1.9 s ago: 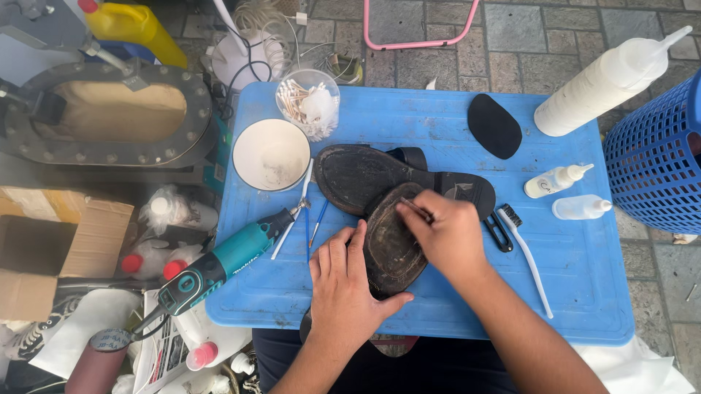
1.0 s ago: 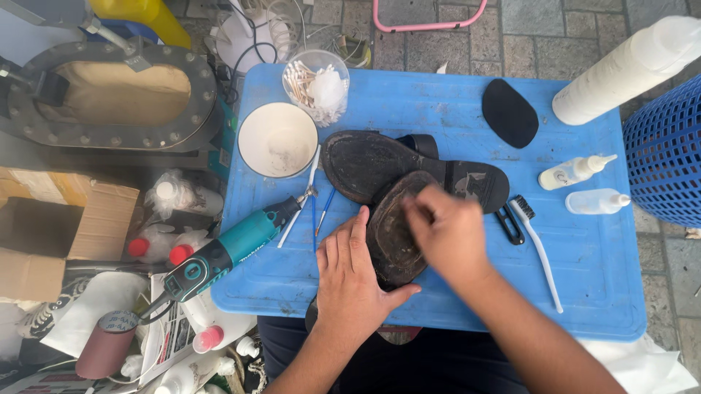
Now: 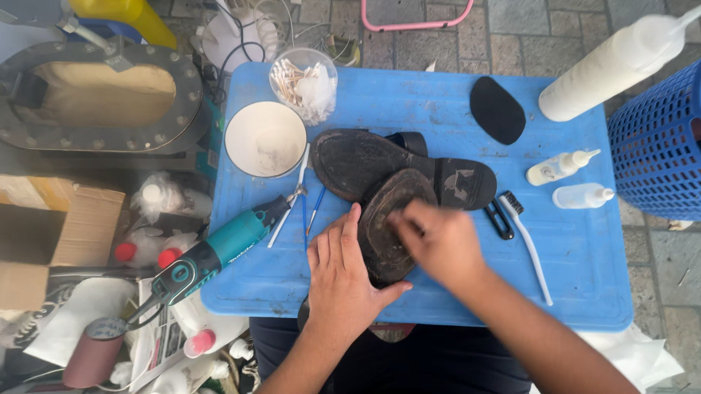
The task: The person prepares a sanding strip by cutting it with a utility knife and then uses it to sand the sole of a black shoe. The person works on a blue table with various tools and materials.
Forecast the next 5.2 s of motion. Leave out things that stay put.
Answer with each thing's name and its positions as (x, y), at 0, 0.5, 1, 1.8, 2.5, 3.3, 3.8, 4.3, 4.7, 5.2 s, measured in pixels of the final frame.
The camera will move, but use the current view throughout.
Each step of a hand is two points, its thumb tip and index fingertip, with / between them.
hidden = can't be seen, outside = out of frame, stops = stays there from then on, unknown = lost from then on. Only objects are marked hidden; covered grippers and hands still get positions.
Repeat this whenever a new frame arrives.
folded reddish-brown sandpaper piece: (403, 221) (392, 236) (389, 226) (426, 208) (402, 206) (392, 213) hidden hidden hidden hidden
right hand: (393, 219)/(409, 226) (383, 235)/(397, 240) (381, 229)/(394, 229) (416, 201)/(431, 192) (390, 222)/(400, 197) (407, 228)/(389, 211) (409, 224)/(387, 206) (412, 223)/(387, 207) (414, 220)/(393, 201) (411, 216)/(390, 199)

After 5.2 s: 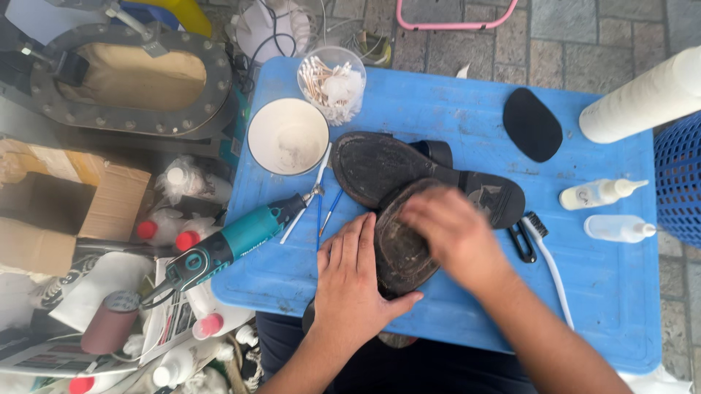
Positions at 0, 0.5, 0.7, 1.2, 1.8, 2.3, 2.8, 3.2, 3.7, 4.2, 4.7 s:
folded reddish-brown sandpaper piece: hidden hidden hidden (410, 229) (427, 215) (454, 206) (413, 225) (436, 204) (397, 243) (406, 229) (444, 201)
right hand: (426, 231)/(406, 211) (426, 242)/(402, 219) (413, 247)/(392, 230) (407, 241)/(400, 221) (426, 224)/(416, 203) (448, 207)/(447, 188) (417, 234)/(409, 210) (435, 207)/(433, 189) (404, 253)/(395, 226) (402, 237)/(403, 219) (428, 203)/(439, 207)

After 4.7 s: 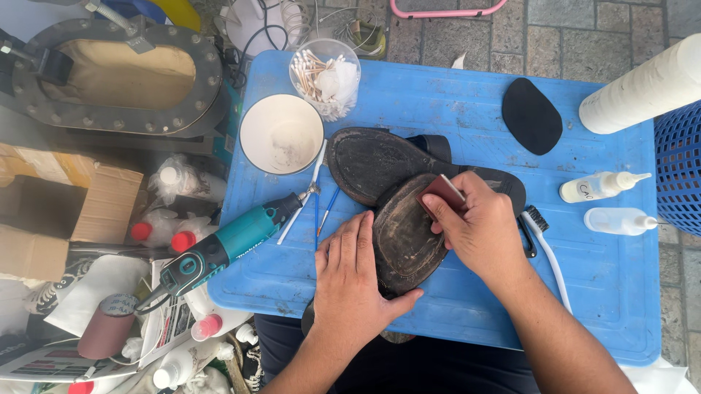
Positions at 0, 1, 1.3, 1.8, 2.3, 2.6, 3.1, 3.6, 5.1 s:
folded reddish-brown sandpaper piece: (442, 195) (422, 203) (417, 204) (407, 220) (399, 239) (402, 225) (407, 227) (400, 242) (397, 226)
right hand: (426, 197)/(438, 201) (410, 210)/(413, 200) (408, 213)/(409, 203) (396, 229)/(394, 217) (391, 253)/(394, 240) (391, 236)/(399, 220) (391, 233)/(403, 226) (389, 241)/(401, 239) (388, 222)/(400, 221)

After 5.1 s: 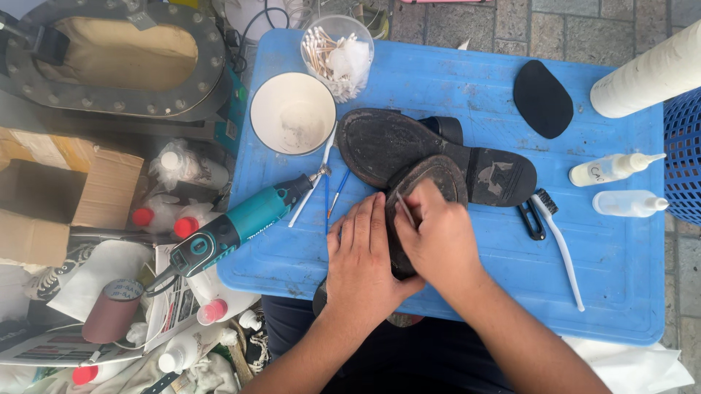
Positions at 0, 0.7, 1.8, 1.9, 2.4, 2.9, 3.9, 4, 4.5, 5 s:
folded reddish-brown sandpaper piece: (407, 211) (409, 221) (401, 226) (407, 235) (413, 248) (403, 226) (425, 212) (431, 206) (428, 230) (528, 229)
left hand: (420, 280)/(378, 199) (426, 277)/(379, 198) (424, 276)/(379, 197) (425, 279)/(380, 199) (422, 279)/(379, 197) (424, 277)/(379, 195) (430, 281)/(379, 196) (430, 281)/(380, 195) (430, 280)/(379, 194) (420, 246)/(382, 192)
right hand: (399, 207)/(411, 207) (399, 221)/(415, 218) (395, 229)/(405, 220) (398, 237)/(413, 231) (403, 251)/(417, 242) (394, 228)/(407, 222) (414, 221)/(429, 220) (422, 208)/(438, 209) (414, 232)/(430, 226) (519, 229)/(535, 220)

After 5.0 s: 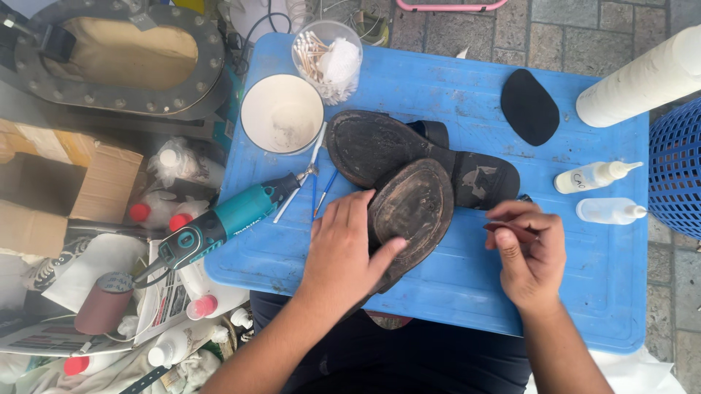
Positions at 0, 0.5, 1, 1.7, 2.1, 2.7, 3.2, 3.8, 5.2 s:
folded reddish-brown sandpaper piece: (510, 230) (489, 234) (442, 221) (407, 221) hidden hidden hidden (414, 227) (416, 238)
left hand: (403, 243)/(367, 190) (414, 276)/(367, 187) (407, 279)/(385, 187) (405, 277)/(383, 188) (409, 277)/(382, 192) (410, 279)/(382, 191) (410, 278)/(384, 192) (411, 278)/(384, 191) (408, 281)/(382, 197)
right hand: (501, 229)/(517, 221) (475, 245)/(489, 233) (431, 238)/(440, 222) (403, 254)/(397, 228) (423, 228)/(420, 213) (428, 214)/(428, 199) (412, 238)/(406, 218) (415, 244)/(412, 224) (413, 252)/(417, 238)

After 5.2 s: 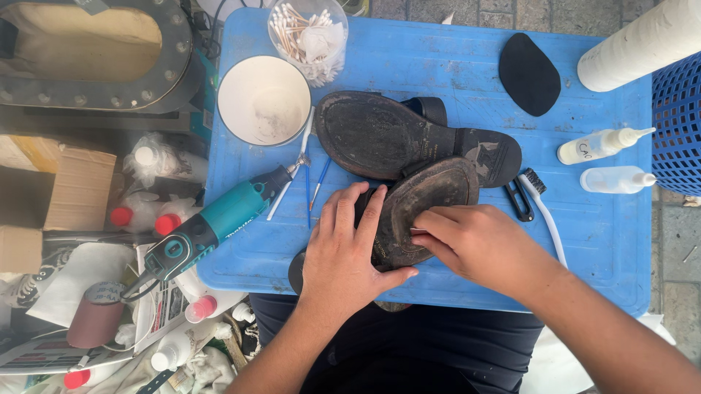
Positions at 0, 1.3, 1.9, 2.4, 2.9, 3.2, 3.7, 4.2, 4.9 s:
black sandal with scuffed sole: (389, 227) (391, 226) (408, 253) (407, 248) stops
folded reddish-brown sandpaper piece: (419, 230) (414, 241) (493, 239) (469, 247) (466, 236) (462, 232) (446, 253) (444, 263) (451, 247)
left hand: (413, 275)/(381, 190) (414, 276)/(382, 189) (379, 284)/(431, 213) (401, 295)/(431, 211) (406, 301)/(439, 216) stops
right hand: (418, 245)/(421, 230) (416, 255)/(412, 238) (483, 257)/(488, 218) (450, 253)/(454, 234) (449, 244)/(460, 234) (446, 241)/(456, 230) (431, 258)/(444, 252) (433, 267)/(447, 265) (440, 256)/(453, 247)

